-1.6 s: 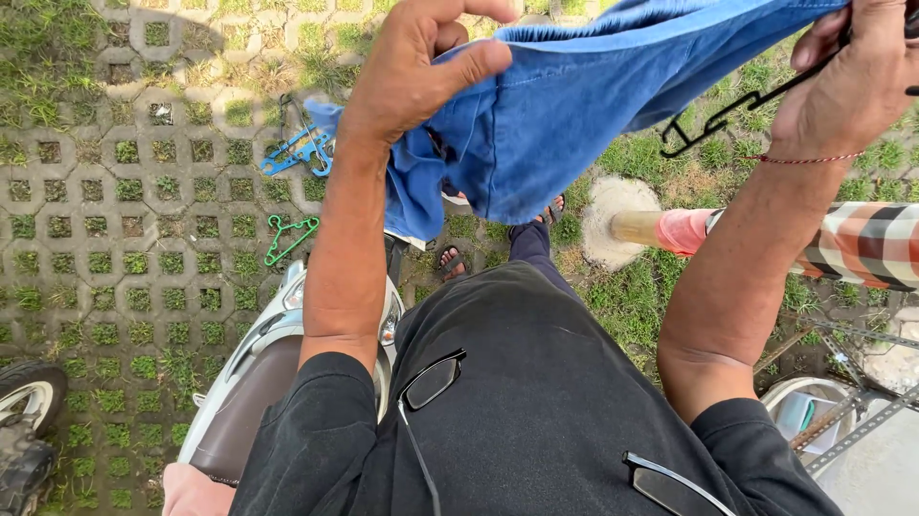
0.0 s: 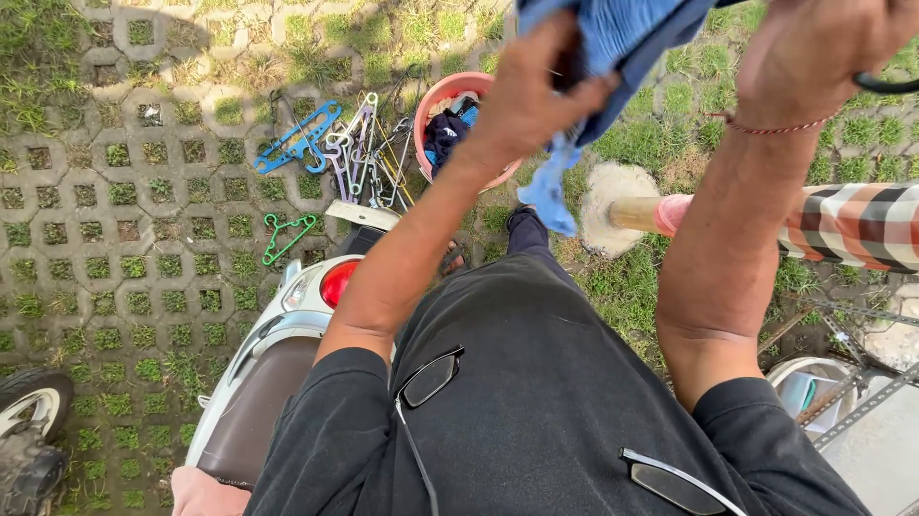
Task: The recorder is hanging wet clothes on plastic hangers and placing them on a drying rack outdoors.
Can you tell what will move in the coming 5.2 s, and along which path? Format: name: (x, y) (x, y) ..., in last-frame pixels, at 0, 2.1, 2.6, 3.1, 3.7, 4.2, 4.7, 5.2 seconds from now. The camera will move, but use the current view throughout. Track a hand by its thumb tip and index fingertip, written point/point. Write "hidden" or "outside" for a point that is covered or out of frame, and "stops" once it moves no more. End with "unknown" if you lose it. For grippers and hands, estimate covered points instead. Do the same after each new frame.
blue denim shorts: (603, 64) hidden hidden hidden (367, 86) (254, 142) (212, 320) (277, 327)
black plastic hanger: (879, 80) (538, 90) (520, 109) (491, 106) (493, 148) stops
right hand: outside (485, 104)/(520, 95) (498, 101)/(506, 69) (501, 123)/(499, 108) (454, 124)/(437, 131) (356, 75)/(354, 35) (236, 228)/(265, 206) (198, 299)/(237, 270)

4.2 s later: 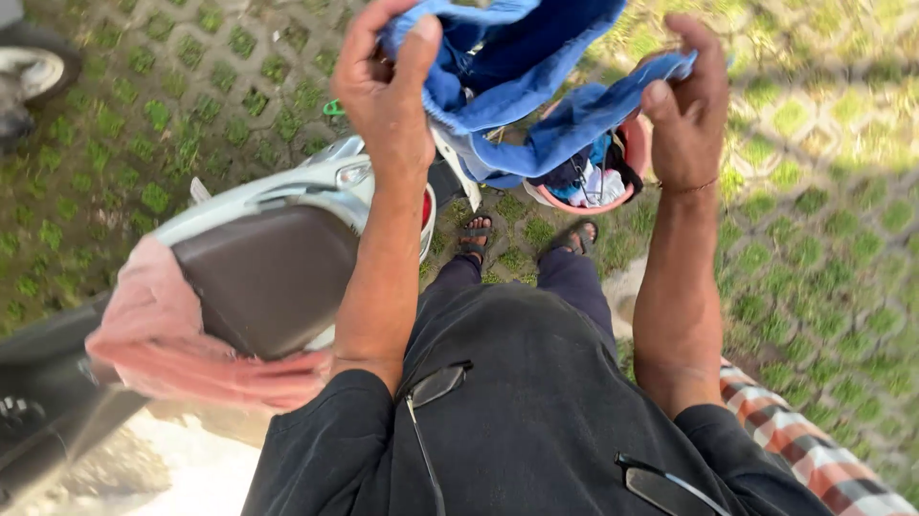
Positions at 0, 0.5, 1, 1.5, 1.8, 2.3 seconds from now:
blue denim shorts: (524, 83) (370, 204) (432, 254) (368, 317) (367, 314) (407, 293)
left hand: (424, 39)/(408, 17) (271, 197)/(248, 185) (353, 263)/(332, 259) (355, 271)/(383, 270) (319, 287)/(353, 297) (365, 273)/(361, 285)
right hand: (650, 90)/(667, 51) (435, 136)/(465, 131) (384, 183)/(429, 181) (393, 300)/(379, 276) (372, 285)/(358, 270) (362, 243)/(363, 223)

